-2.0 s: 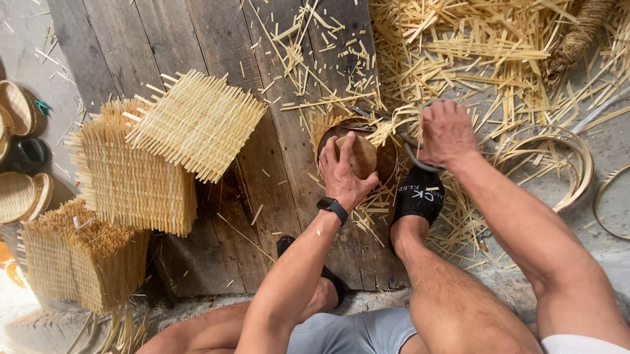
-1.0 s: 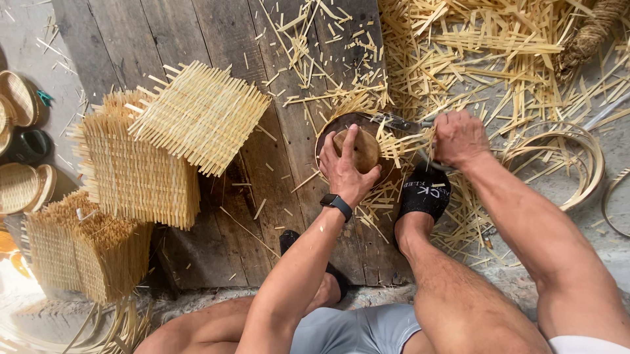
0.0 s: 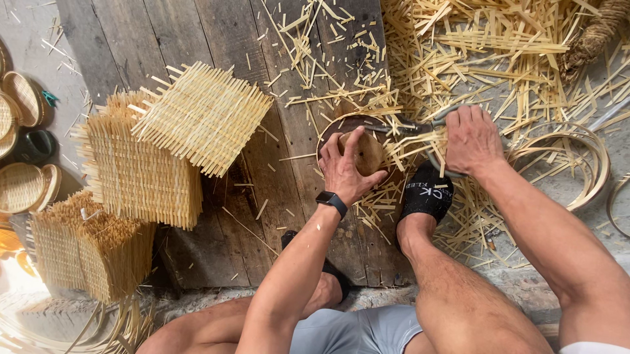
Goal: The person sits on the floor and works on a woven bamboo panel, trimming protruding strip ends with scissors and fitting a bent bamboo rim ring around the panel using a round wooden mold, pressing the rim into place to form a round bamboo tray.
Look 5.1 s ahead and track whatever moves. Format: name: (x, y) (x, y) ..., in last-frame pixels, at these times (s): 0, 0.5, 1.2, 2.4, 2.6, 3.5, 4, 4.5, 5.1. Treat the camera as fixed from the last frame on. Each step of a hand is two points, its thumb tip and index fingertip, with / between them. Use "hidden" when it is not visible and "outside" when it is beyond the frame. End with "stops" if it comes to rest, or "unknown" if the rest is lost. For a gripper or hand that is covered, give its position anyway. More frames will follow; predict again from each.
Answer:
large metal scissors: (421, 129) (418, 125) (496, 90) stops
round dark wooden mold: (358, 152) (360, 157) (364, 147) (368, 157) (364, 144) (384, 146) (421, 147) (439, 152) (366, 127)
round woven bamboo tray: (357, 151) (358, 155) (366, 147) (371, 158) (367, 146) (371, 129) (334, 114) outside hidden
left hand: (378, 177)/(362, 128) (367, 187)/(379, 140) (340, 120)/(326, 114) (335, 149)/(326, 147) (337, 156)/(342, 155) (369, 142)/(362, 124) (286, 106)/(298, 104) (296, 9)/(311, 18) (329, 123)/(320, 107)
right hand: (441, 134)/(453, 124) (450, 121)/(451, 122) (470, 130)/(518, 105) (399, 151)/(404, 150) (397, 158)/(394, 154) (364, 163)/(384, 137) (446, 169)/(429, 142) (464, 174)/(448, 150) (392, 140)/(392, 131)

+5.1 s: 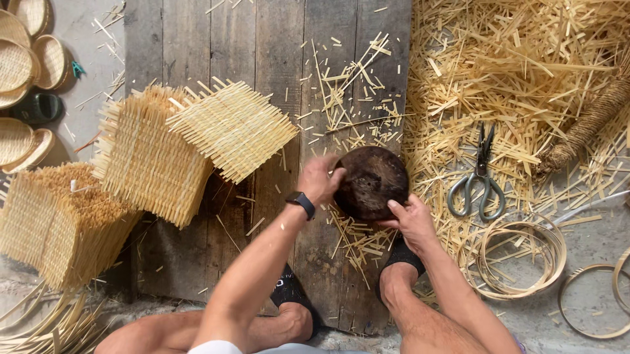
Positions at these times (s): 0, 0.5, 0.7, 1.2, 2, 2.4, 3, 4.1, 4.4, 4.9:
woven bamboo panel: (233, 130) (317, 127) (364, 175) (362, 180) (350, 192) stops
bamboo rim ring: hidden hidden hidden hidden (520, 259) (449, 254) (378, 300) (354, 192) stops
left hand: (339, 171)/(333, 156) (315, 163)/(325, 152) (340, 224)/(363, 206) (322, 182)/(315, 174) (297, 185)/(284, 170) (421, 223)/(432, 204) (307, 195)/(312, 247) (297, 158)/(304, 150) (314, 178)/(315, 165) (319, 182)/(315, 170)
right hand: (391, 200)/(390, 192) (416, 187)/(403, 188) (396, 188)/(399, 181) (394, 194)/(399, 189) (495, 232)/(502, 237) (467, 235)/(468, 223) (327, 240)/(346, 238) (405, 181)/(407, 174) (392, 186)/(396, 180) (390, 184)/(394, 176)

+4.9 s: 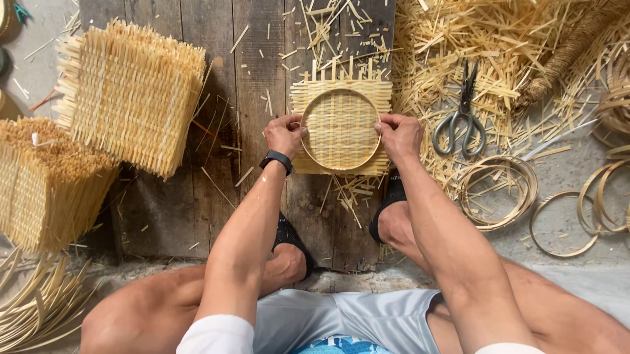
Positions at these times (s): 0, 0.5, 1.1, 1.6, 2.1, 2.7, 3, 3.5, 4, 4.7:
large metal scissors: (463, 113) (463, 113) (463, 113) (463, 113) (463, 113) (463, 113) (463, 113) (459, 124) (435, 166) (426, 179)
round dark wooden mold: hidden hidden hidden hidden hidden (347, 151) (348, 137) (348, 149) (348, 144) (342, 149)
woven bamboo panel: (341, 126) (341, 126) (341, 126) (352, 123) (343, 131) (345, 123) (351, 136) (350, 143) (350, 137) (345, 146)
bamboo rim ring: (341, 129) (341, 130) (343, 132) (350, 133) (344, 137) (344, 126) (347, 138) (348, 149) (348, 144) (342, 149)
left hand: (307, 126)/(302, 113) (306, 130)/(304, 120) (309, 124)/(305, 119) (342, 93)/(344, 90) (341, 91)/(338, 94) (346, 111)/(338, 97) (345, 170)/(356, 164) (355, 182)/(377, 138) (344, 122)/(313, 98) (324, 129)/(316, 128)
right hand: (378, 122)/(381, 115) (378, 119)/(380, 115) (378, 117)/(382, 111) (323, 172)/(324, 129) (347, 89)/(349, 94) (503, 109)/(509, 112) (451, 139)/(460, 133) (442, 148)/(454, 146) (419, 175)/(434, 180) (411, 193)/(430, 197)

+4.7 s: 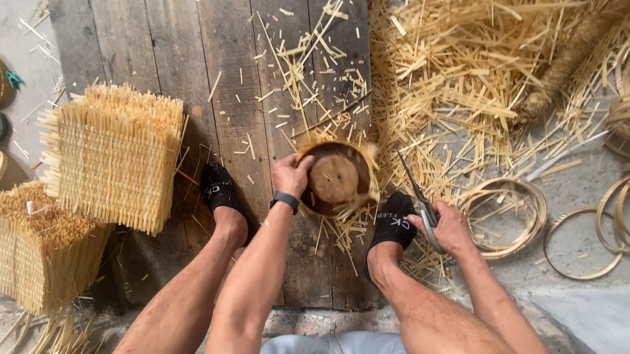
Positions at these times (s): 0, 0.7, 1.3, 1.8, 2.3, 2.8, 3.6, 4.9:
large metal scissors: (423, 205) (407, 187) (402, 177) (411, 170) (407, 169) (411, 159) (398, 159) (390, 161)
left hand: (311, 160)/(305, 158) (361, 178)/(321, 149) (366, 180)/(321, 146) (366, 180)/(320, 147) (363, 192)/(333, 146) (367, 184)/(325, 149) (358, 197)/(343, 153) (349, 206)/(350, 158)
right hand: (409, 219)/(431, 220) (405, 208)/(428, 188) (408, 189)/(425, 185) (417, 180)/(433, 172) (409, 173)/(429, 172) (414, 163)/(431, 160) (412, 156)/(423, 160) (416, 155)/(414, 156)

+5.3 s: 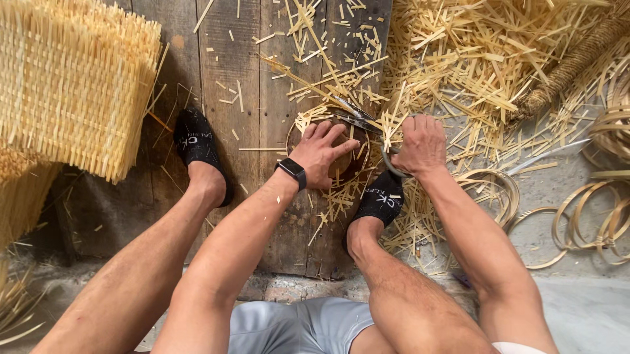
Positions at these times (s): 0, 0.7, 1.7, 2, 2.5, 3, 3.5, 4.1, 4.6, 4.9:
large metal scissors: (379, 131) (391, 131) (449, 118) stops
round dark wooden mold: (330, 148) (330, 137) (330, 145) (339, 155) (336, 153) (338, 152) (337, 143) (350, 142) (400, 153) (410, 172)
woven bamboo panel: (330, 146) (330, 137) (331, 145) (341, 153) (337, 152) (340, 152) (338, 143) (340, 129) (232, 90) (228, 68)
bamboo rim ring: (330, 148) (330, 137) (331, 145) (341, 153) (337, 152) (340, 152) (338, 143) (340, 129) (232, 90) (228, 68)
left hand: (328, 184)/(358, 141) (348, 167)/(338, 116) (322, 102)/(310, 89) (350, 112)/(342, 108) (295, 134)/(291, 133) (307, 146)/(305, 145) (319, 166)/(320, 165) (327, 152)/(322, 128) (205, 114)/(222, 109) (231, 95)/(211, 90)
right hand: (407, 142)/(413, 135) (411, 138)/(420, 131) (428, 146)/(466, 130) (369, 145)/(372, 142) (362, 146)/(385, 110) (375, 153)/(379, 149) (362, 163)/(360, 166) (338, 160)/(365, 132) (428, 166)/(408, 144) (433, 183)/(418, 163)

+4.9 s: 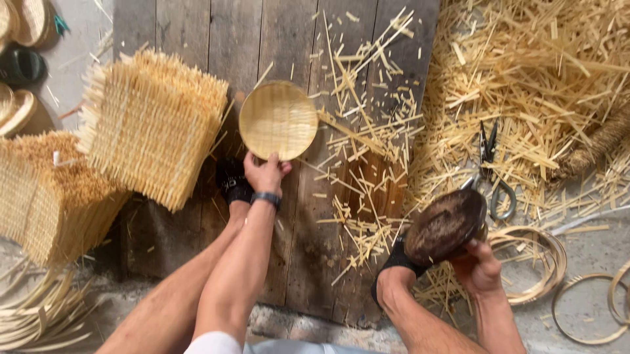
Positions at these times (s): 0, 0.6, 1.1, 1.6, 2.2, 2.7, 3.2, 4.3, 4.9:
round dark wooden mold: (445, 226) (423, 243) (402, 235) (358, 179) (361, 177) hidden hidden hidden hidden
woven bamboo panel: (145, 135) (145, 135) (145, 135) (145, 135) (114, 124) (367, 179) (363, 183) (361, 201) (361, 201)
bamboo rim ring: hidden hidden hidden hidden hidden hidden hidden (513, 270) (476, 273)
bunch of bamboo strip offcuts: (362, 103) (375, 85) hidden hidden hidden hidden hidden hidden hidden
left hand: (278, 143)/(261, 137) (370, 90)/(333, 75) (370, 149)/(362, 158) (295, 154)/(292, 133) (146, 127)/(138, 102) (362, 249)/(375, 215) (323, 179)/(316, 171) (257, 165)/(243, 154) (477, 204)/(483, 194)
right hand: (469, 240)/(454, 218) (439, 260)/(436, 228) (441, 251)/(410, 224) (392, 197)/(391, 191) (424, 203)/(417, 198) (393, 190)/(399, 182) (389, 195)/(399, 188) (561, 299)/(566, 299) (507, 288)/(513, 270)

